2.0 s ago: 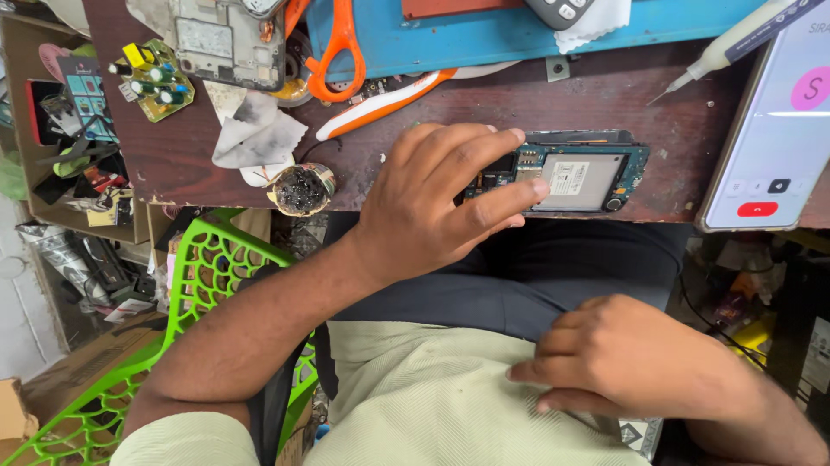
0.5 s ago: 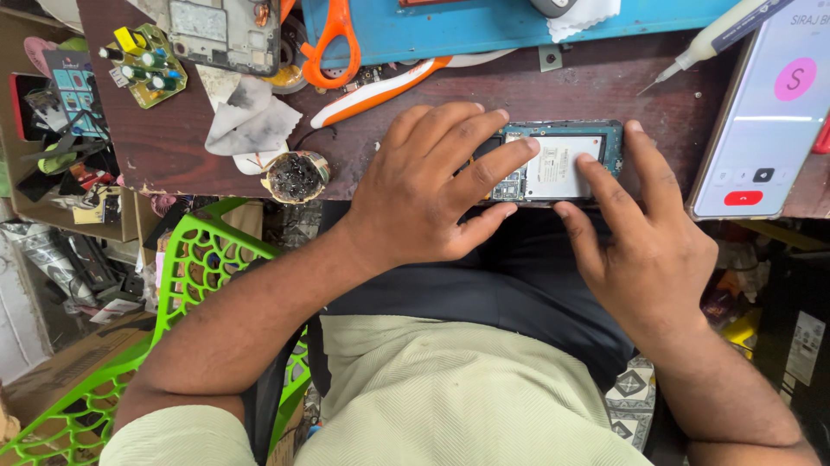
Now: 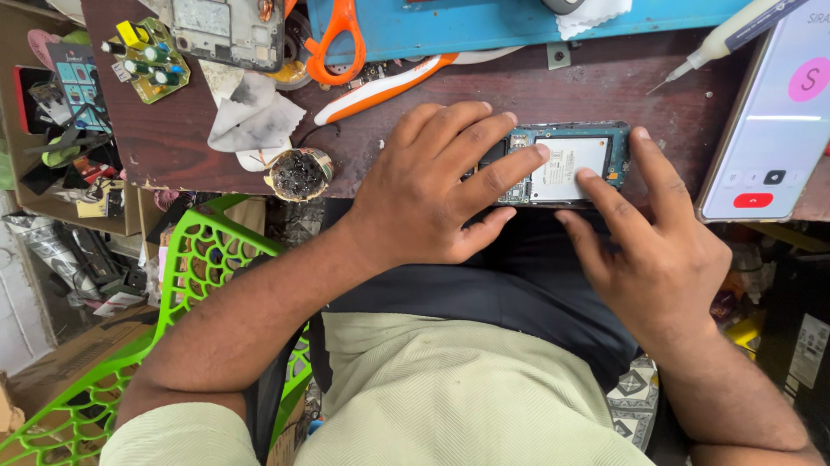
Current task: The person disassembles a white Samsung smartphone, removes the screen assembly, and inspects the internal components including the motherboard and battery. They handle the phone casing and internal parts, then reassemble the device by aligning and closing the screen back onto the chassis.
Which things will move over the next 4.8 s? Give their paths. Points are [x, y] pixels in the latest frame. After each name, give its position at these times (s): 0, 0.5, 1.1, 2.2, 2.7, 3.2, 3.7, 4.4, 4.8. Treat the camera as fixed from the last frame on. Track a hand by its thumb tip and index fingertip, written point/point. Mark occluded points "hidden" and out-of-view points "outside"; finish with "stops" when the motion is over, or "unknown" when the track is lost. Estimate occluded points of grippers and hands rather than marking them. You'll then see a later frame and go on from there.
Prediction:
opened white Samsung smartphone: [542, 166] [543, 189] [515, 253] [530, 244] [542, 228] [547, 211] [553, 213] [585, 306] [545, 205]
left hand: [506, 212]/[536, 156] [501, 212]/[516, 191] [540, 283]/[535, 236] [526, 229]/[530, 185] [529, 232]/[528, 146] [521, 231]/[524, 135] [527, 245]/[530, 139] [528, 277]/[561, 262] [501, 210]/[545, 178]
right hand: [559, 212]/[583, 169] [585, 208]/[585, 200] [540, 272]/[551, 245] [544, 278]/[543, 257] [556, 270]/[554, 222] [546, 275]/[549, 211] [552, 274]/[558, 218] [565, 286]/[602, 213] [536, 285]/[532, 255]

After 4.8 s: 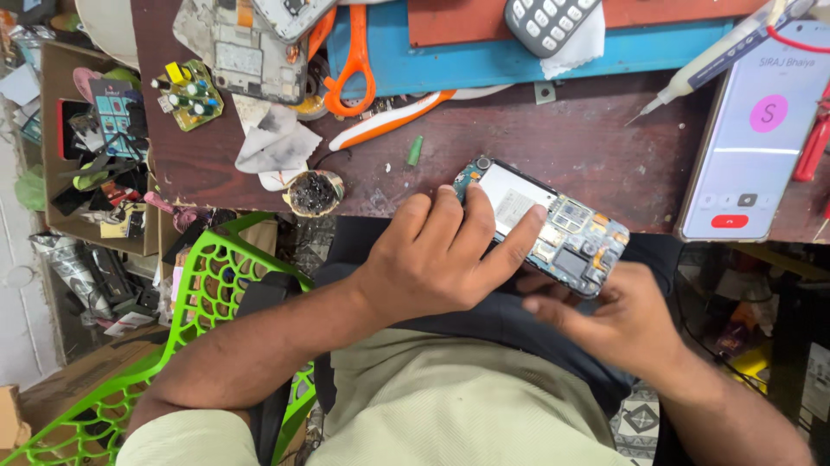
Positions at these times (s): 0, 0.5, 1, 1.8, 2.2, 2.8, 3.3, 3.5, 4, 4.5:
opened white Samsung smartphone: [539, 227] [535, 193] [543, 192] [536, 194] [538, 195] [543, 194] [541, 189] [547, 187] stops
left hand: [500, 231]/[539, 201] [486, 218]/[531, 180] [502, 241]/[528, 188] [494, 239]/[507, 187] [498, 243]/[510, 192] [507, 239]/[524, 182] [515, 230]/[532, 160] [518, 227]/[532, 156] [518, 228]/[531, 153] [520, 232]/[525, 155]
right hand: [536, 305]/[531, 276] [507, 349]/[497, 297] outside outside/[524, 464] [515, 402]/[526, 361] [545, 239]/[582, 191] [557, 224]/[591, 180] [557, 221]/[597, 177] [558, 218]/[603, 173] [562, 219]/[608, 179]

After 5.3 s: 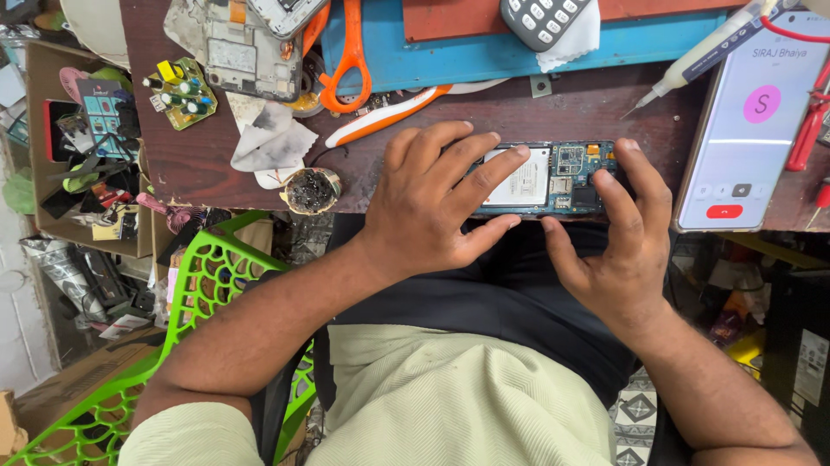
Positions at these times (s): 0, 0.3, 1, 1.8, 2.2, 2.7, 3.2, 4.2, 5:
left hand: [511, 223]/[522, 154] [510, 221]/[518, 154] [587, 45]/[597, 25] [595, 1]/[564, 20] [554, 108]/[595, 69] [476, 322]/[462, 301] [498, 210]/[501, 166] [504, 196]/[501, 155] [487, 184]/[482, 148]
right hand: [553, 217]/[602, 172] [547, 219]/[596, 174] [538, 209]/[577, 167] [525, 212]/[563, 173] [524, 213]/[563, 175] [517, 253]/[539, 243] [535, 303]/[522, 285] [664, 259]/[745, 242] [731, 254]/outside

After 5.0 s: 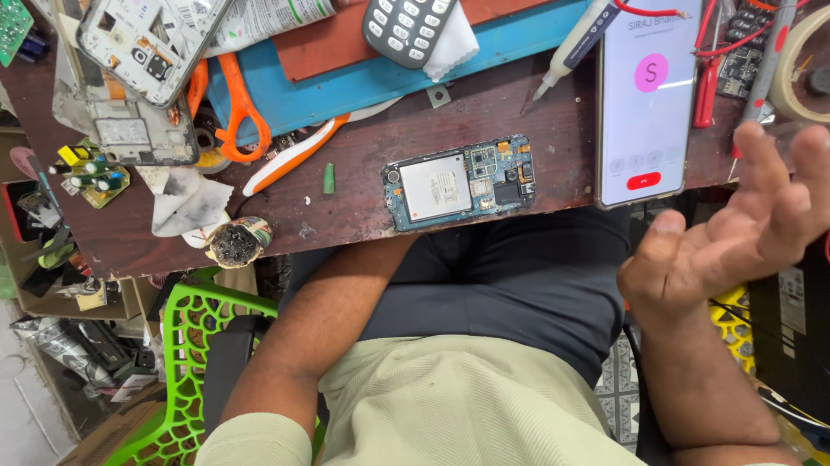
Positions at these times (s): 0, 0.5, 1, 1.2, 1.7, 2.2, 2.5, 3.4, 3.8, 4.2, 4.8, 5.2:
opened white Samsung smartphone: [459, 185] [459, 185] [459, 185] [459, 185] [459, 185] [459, 185] [459, 185] [459, 185] [459, 185] [475, 181] stops
left hand: [441, 183]/[429, 148] [430, 180]/[419, 149] [430, 186]/[420, 158] [429, 184]/[420, 157] [426, 183]/[417, 158] [425, 181]/[418, 158] [426, 177]/[418, 156] [429, 171]/[425, 152] [430, 168]/[426, 152] [436, 168]/[433, 153] [443, 170]/[441, 157] [492, 309]/[493, 302]
right hand: [667, 216]/[807, 190] [653, 185]/[795, 145] [651, 189]/[803, 151] [660, 187]/[816, 142] [628, 193]/[771, 153] [664, 184]/[796, 157] [720, 174]/[828, 156] [509, 278]/[501, 282] [481, 317]/[482, 299] [486, 267]/[499, 189] [469, 296]/[474, 285] [493, 258]/[502, 238]

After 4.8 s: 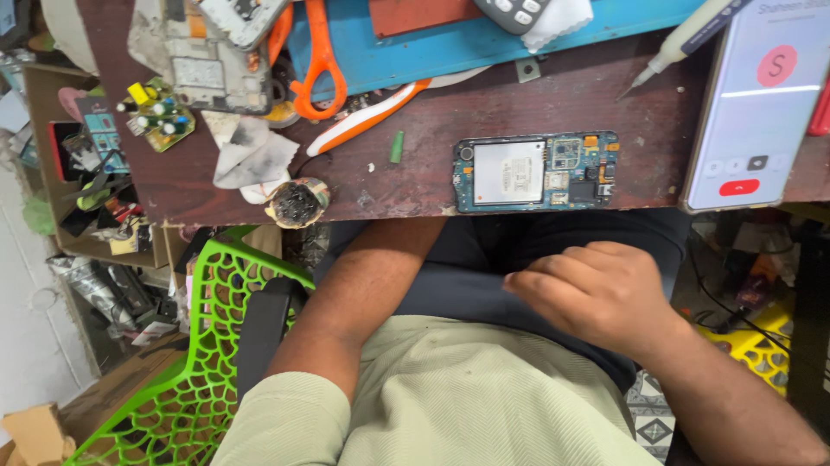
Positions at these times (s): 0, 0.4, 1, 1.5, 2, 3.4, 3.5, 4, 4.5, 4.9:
left hand: [492, 155]/[491, 143] [529, 304]/[529, 297] [525, 227]/[547, 153] [518, 228]/[536, 162] [514, 230]/[550, 159] [514, 232]/[556, 161] [511, 233]/[552, 163] [502, 230]/[548, 161] [472, 215]/[516, 138] [498, 225]/[553, 160]
right hand: [514, 287]/[522, 277] [543, 251]/[557, 232] [566, 233]/[602, 227] [558, 233]/[611, 204] [561, 236]/[620, 221] [585, 247]/[629, 250] [570, 258]/[607, 263] [570, 253]/[600, 258] [567, 252]/[588, 254] [565, 254]/[587, 258]

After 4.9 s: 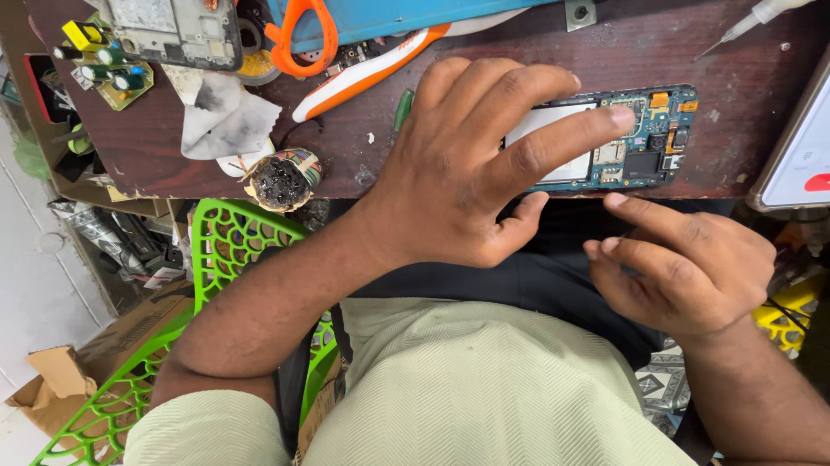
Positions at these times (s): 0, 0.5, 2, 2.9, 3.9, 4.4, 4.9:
left hand: [521, 196]/[606, 128] [517, 189]/[570, 105] [570, 193]/[588, 123] [553, 176]/[537, 152] [558, 188]/[541, 133] [549, 209]/[561, 161] [545, 192]/[573, 120]
right hand: [595, 231]/[622, 239] [577, 244]/[617, 249] [584, 271]/[647, 264] [590, 260]/[633, 260] [535, 272]/[571, 272] [585, 248]/[617, 249] [585, 237]/[615, 227]

